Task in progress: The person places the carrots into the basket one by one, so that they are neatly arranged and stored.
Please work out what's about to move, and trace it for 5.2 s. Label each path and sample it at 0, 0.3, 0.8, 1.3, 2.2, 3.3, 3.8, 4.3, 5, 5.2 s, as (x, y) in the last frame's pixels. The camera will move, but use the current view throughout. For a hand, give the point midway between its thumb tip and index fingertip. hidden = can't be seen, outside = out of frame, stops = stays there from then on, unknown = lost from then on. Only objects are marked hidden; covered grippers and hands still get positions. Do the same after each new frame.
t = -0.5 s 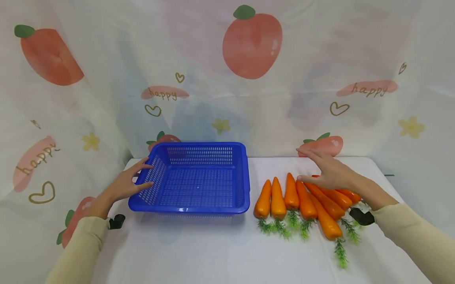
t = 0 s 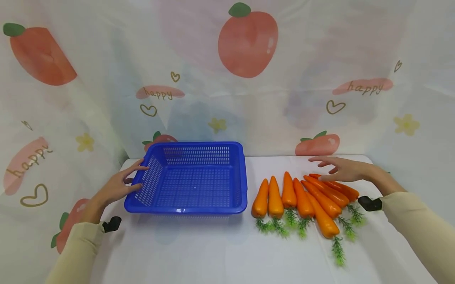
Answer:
orange carrot with green leaves: (344, 189) (344, 189) (345, 192) (344, 192) (340, 173) (279, 151) (240, 149) (200, 158) (167, 180) (167, 182)
right hand: (321, 171) (333, 179) (336, 184) (335, 185) (333, 167) (277, 144) (238, 144) (201, 151) (170, 172) (170, 174)

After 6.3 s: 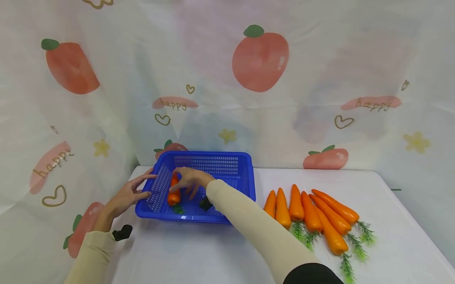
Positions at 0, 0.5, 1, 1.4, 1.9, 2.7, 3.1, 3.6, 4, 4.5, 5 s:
orange carrot with green leaves: (340, 207) (340, 207) (340, 207) (340, 207) (340, 207) (340, 207) (340, 207) (341, 209) (341, 209) (341, 208) (343, 196)
right hand: (180, 181) (191, 176) (221, 170) (254, 170) (293, 171) (328, 192) (334, 200) (335, 203) (335, 204) (336, 202) (338, 189)

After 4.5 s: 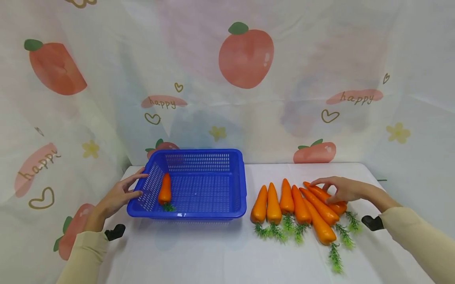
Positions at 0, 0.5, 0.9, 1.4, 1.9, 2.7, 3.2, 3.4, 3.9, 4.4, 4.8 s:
orange carrot with green leaves: (328, 200) (330, 188) (332, 177) (328, 170) (299, 161) (234, 157) (202, 168) (194, 173) (182, 183) (177, 188) (176, 189)
right hand: (324, 194) (325, 182) (329, 172) (323, 163) (295, 156) (233, 152) (203, 163) (196, 168) (184, 177) (180, 181) (179, 182)

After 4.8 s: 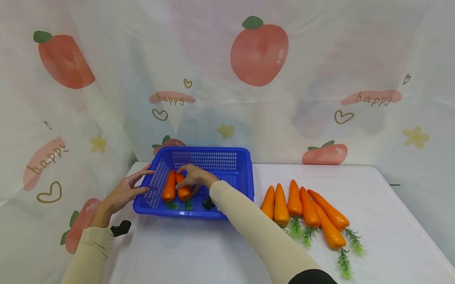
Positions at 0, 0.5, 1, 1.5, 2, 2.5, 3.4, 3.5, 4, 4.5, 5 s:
right hand: (185, 180) (185, 180) (187, 181) (195, 178) (218, 175) (259, 176) (316, 186) (319, 188) (327, 199) (329, 205) (328, 205)

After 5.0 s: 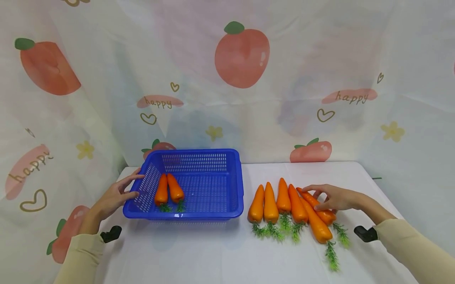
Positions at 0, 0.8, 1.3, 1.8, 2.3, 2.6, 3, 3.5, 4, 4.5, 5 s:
orange carrot with green leaves: (319, 207) (319, 208) (322, 204) (322, 186) (314, 177) (298, 171) (271, 162) (233, 161) (206, 167) (190, 179) (186, 186)
right hand: (314, 200) (313, 201) (315, 196) (317, 178) (309, 169) (295, 163) (268, 155) (231, 154) (206, 160) (191, 172) (188, 179)

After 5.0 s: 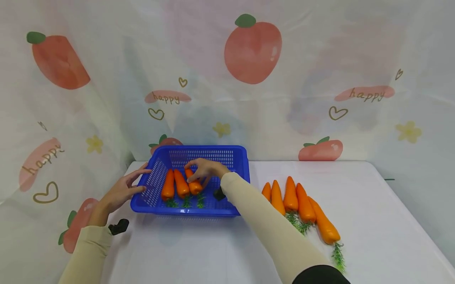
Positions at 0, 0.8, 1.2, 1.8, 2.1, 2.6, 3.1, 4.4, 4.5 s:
right hand: (194, 175) (191, 178) (191, 178) (192, 175) (191, 169) (207, 164) (254, 171) (325, 202) (324, 204)

